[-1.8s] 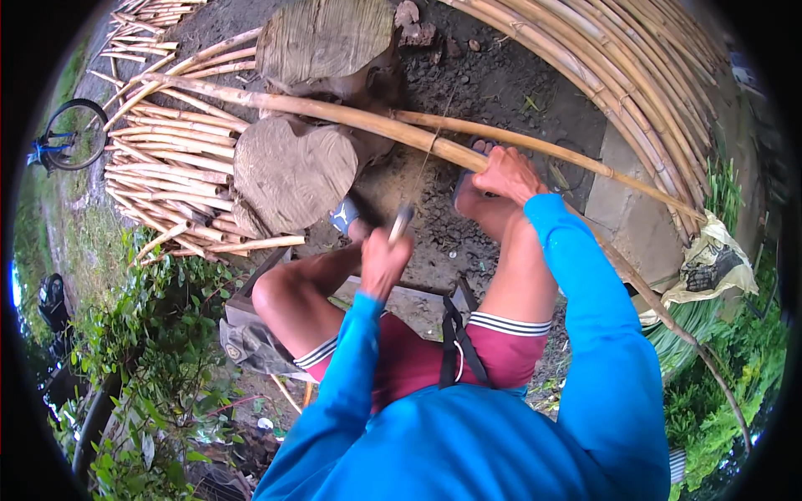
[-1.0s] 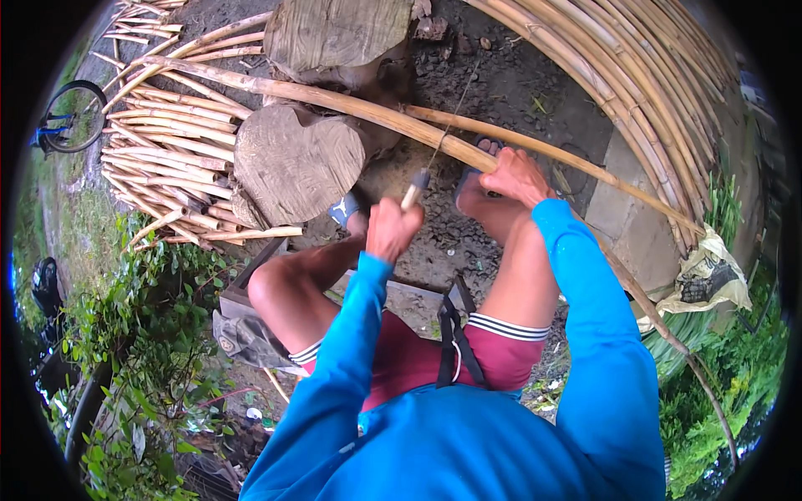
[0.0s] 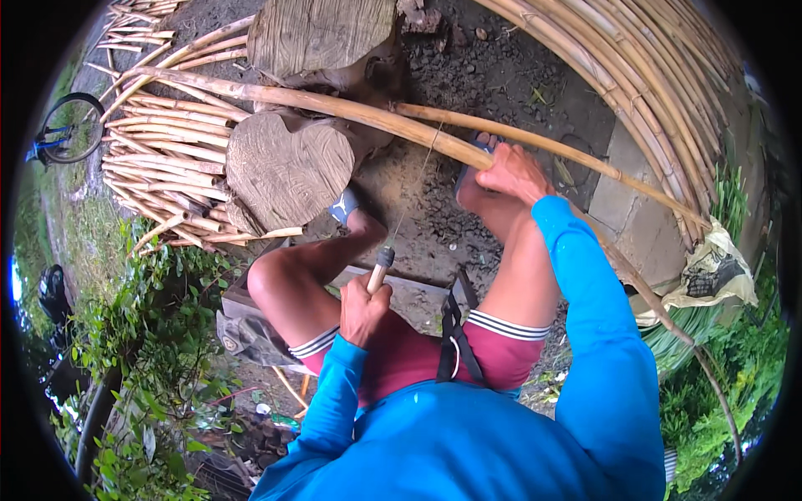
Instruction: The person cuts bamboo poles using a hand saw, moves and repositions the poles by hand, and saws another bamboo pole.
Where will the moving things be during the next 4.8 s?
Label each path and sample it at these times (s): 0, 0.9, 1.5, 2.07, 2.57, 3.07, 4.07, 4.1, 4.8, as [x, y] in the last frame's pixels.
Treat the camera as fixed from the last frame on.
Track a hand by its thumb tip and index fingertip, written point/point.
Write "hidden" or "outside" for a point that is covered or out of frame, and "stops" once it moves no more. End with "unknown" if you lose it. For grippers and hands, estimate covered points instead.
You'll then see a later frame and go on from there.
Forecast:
hand saw with wooden handle: [400, 225] [404, 245] [336, 270] [377, 184] [395, 172] [404, 161] [414, 171] [413, 178] [415, 154]
long yellow bamboo pole: [282, 96] [269, 97] [257, 93] [259, 95] [263, 92] [261, 95] [247, 91] [250, 89] [254, 87]
bamboo section with dark end: [601, 240] [608, 251] hidden hidden [589, 223] stops
left hand: [386, 279]/[381, 282] [389, 293]/[381, 294] [345, 339]/[343, 341] [378, 251]/[374, 255] [390, 237]/[383, 244] [396, 224]/[385, 233] [394, 233]/[386, 240] [393, 247]/[385, 252] [391, 231]/[388, 230]
right hand: [483, 178]/[495, 161] [478, 175]/[487, 167] [487, 181]/[501, 171] [474, 183]/[489, 189] [476, 168]/[486, 161] [462, 179]/[486, 179] [469, 174]/[481, 168] stops

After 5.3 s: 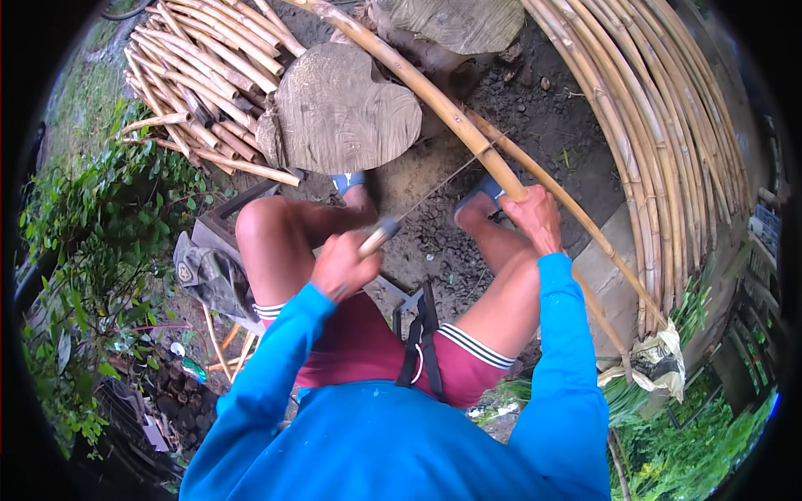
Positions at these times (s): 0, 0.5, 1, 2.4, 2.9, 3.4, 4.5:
hand saw with wooden handle: [415, 207] [436, 179] [459, 156] [463, 149] [451, 178] [400, 226] [290, 101]
long yellow bamboo pole: [351, 30] [338, 25] [351, 30] [351, 32] [361, 35] [329, 24] [329, 24]
bamboo section with dark end: [583, 288] [579, 282] [584, 296] [583, 300] [586, 301] [584, 290] [189, 161]
left hand: [385, 248]/[379, 246] [401, 225]/[387, 227] [407, 213]/[396, 215] [407, 213]/[397, 216] [406, 226]/[398, 228] [376, 274]/[371, 265] [317, 178]/[337, 161]
right hand: [502, 199]/[513, 201] [495, 194]/[504, 196] [500, 194]/[510, 200] [497, 201]/[508, 209] [504, 204]/[513, 208] [506, 205]/[514, 212] [168, 204]/[239, 221]

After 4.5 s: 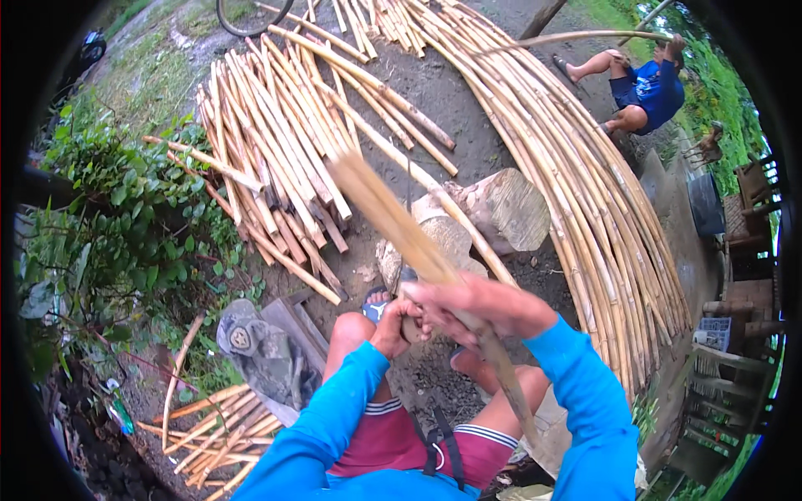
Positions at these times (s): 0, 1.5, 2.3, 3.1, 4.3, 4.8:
hand saw with wooden handle: [409, 244] [348, 241] [328, 228] [334, 230] [367, 228] [419, 230]
long yellow bamboo pole: [407, 165] [407, 165] [407, 165] hidden hidden [403, 186]
bamboo section with dark end: [439, 273] [410, 299] [426, 189] [400, 163] [431, 176] [443, 264]
left hand: [413, 309]/[425, 301] [362, 289]/[377, 278] [347, 282]/[358, 272] [356, 280]/[365, 272] [379, 280]/[391, 273] [426, 299]/[432, 293]
right hand: [418, 291]/[448, 323] [536, 428]/[544, 414] [440, 210]/[454, 206] [457, 233]/[468, 222] [512, 297]/[517, 298] [543, 428]/[567, 404]

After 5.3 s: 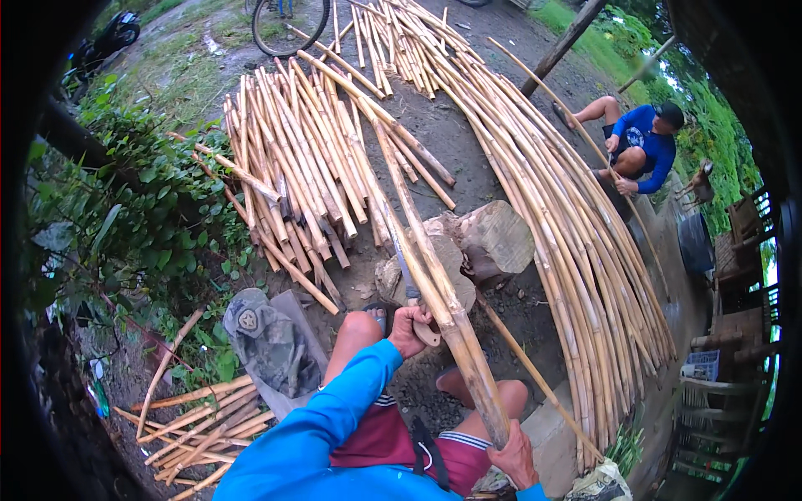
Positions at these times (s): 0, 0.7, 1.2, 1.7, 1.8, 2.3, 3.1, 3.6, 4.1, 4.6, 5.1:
hand saw with wooden handle: [406, 272] [274, 147] [444, 230] [405, 324] [383, 317] [536, 379] [488, 377] [182, 420] [187, 444] [182, 297] [423, 236]
long yellow bamboo pole: [401, 194] [291, 120] [279, 166] stops
bamboo section with dark end: [424, 286] [319, 168] [391, 131] [258, 232] [232, 262] [289, 254] [303, 377] [238, 386] [197, 417] hidden hidden
left hand: [419, 317]/[423, 313] [306, 182]/[303, 179] [424, 295]/[426, 289] [387, 395]/[393, 372] [384, 403]/[391, 378] [516, 414]/[524, 401] [462, 424]/[472, 399] [228, 416]/[226, 415] [200, 451]/[201, 447] [241, 339]/[250, 337] [422, 288]/[423, 297]
right hand: [488, 446]/[507, 429] [402, 302]/[415, 271] [492, 363]/[492, 357] [507, 339]/[510, 338] [502, 337]/[505, 335] [506, 347]/[510, 344] [591, 320]/[599, 312] [342, 367]/[341, 356] [331, 488]/[313, 478] [391, 391]/[384, 391] [435, 381]/[426, 384]

